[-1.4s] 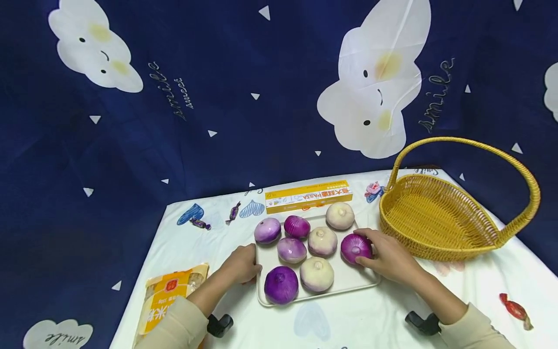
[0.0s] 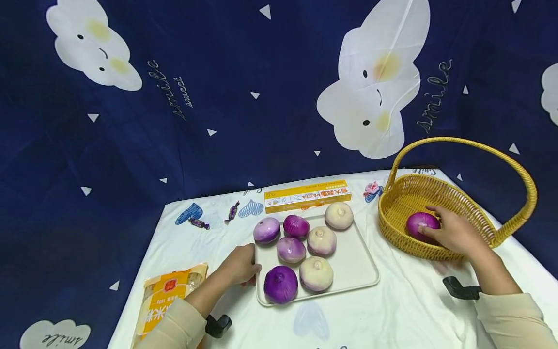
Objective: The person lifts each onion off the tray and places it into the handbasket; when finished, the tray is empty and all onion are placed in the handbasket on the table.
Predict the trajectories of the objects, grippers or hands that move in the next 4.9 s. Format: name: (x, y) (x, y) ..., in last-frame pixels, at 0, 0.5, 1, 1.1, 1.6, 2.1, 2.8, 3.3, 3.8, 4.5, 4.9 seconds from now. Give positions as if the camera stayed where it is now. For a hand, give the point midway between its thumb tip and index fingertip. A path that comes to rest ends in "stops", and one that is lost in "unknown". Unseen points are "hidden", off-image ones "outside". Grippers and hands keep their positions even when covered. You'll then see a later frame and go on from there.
small white onion: (339, 216) (339, 216) (338, 216) (338, 217) (365, 194) (407, 202) (398, 214) stops
pinkish white onion: (322, 241) (322, 241) (322, 241) (322, 241) (322, 241) (322, 241) (322, 241) (322, 241) (320, 240) (402, 189) (422, 194)
right hand: (419, 219) (373, 200) (332, 214) (331, 215) (361, 194) (403, 199) (393, 201) (332, 220) (315, 237) (398, 186) (417, 187)

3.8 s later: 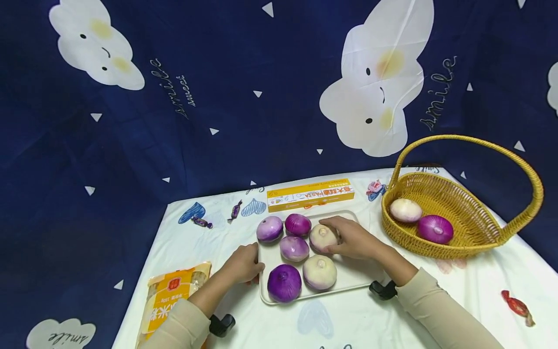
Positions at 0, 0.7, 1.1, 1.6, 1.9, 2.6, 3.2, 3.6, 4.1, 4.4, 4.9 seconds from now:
pinkish white onion: (323, 238) (405, 187) (426, 192) (427, 203) (426, 205) (433, 200) stops
large white onion: (319, 272) (319, 272) (319, 272) (319, 272) (319, 272) (319, 272) (320, 268) (374, 210) (427, 203) (431, 204) (432, 205)
right hand: (318, 236) (401, 185) (421, 185) (422, 200) (423, 200) (325, 255) (317, 266) (372, 213) (425, 200) (428, 202) (428, 193)

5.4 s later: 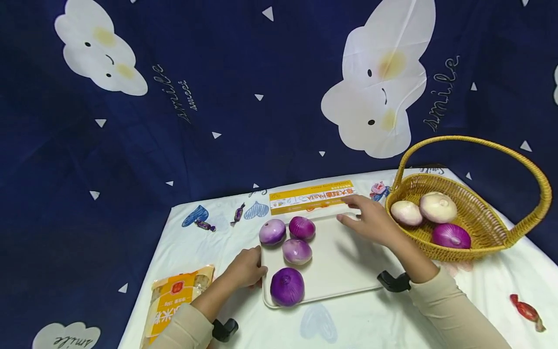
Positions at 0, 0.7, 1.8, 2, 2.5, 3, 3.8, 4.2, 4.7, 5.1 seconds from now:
small magenta onion: (302, 228) (302, 228) (394, 186) (425, 199) (427, 220) (425, 224) (421, 231) stops
right hand: (335, 208) (298, 226) (391, 188) (422, 198) (424, 222) (422, 225) (348, 217) (300, 236) (288, 249) (289, 250)

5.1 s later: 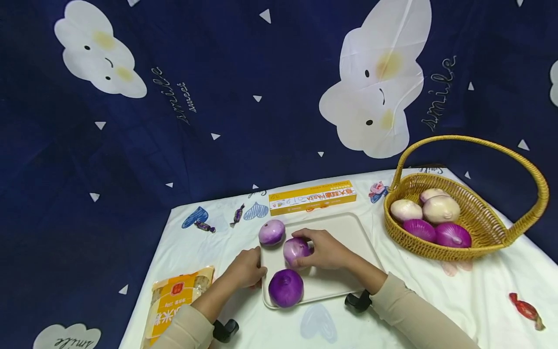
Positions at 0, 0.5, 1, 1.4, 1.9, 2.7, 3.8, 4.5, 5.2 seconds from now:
purple and white onion: (297, 253) (350, 205) (429, 199) (433, 207) (422, 205) stops
dark purple onion: (286, 288) (286, 288) (286, 288) (286, 288) (286, 288) (286, 288) (332, 230) (448, 182) (457, 191)
right hand: (288, 250) (342, 204) (420, 197) (424, 205) (416, 200) (283, 288) (327, 232) (445, 178) (457, 187)

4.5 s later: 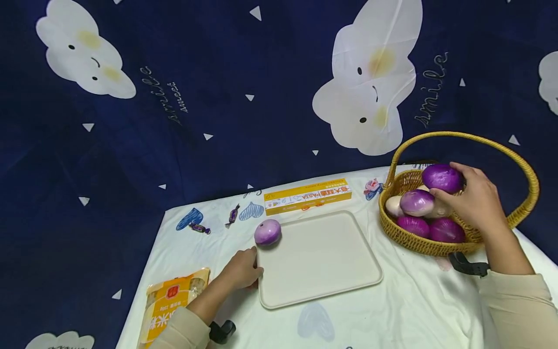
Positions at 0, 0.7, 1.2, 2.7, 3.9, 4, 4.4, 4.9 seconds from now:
dark purple onion: (442, 178) (451, 187) (448, 186) stops
lavender onion: (268, 233) (268, 233) (268, 233) (266, 233) (418, 186) (436, 187) (457, 198) (461, 212)
right hand: (439, 175) (451, 183) (447, 176) (258, 232) (413, 186) (430, 185) (453, 197) (465, 218)

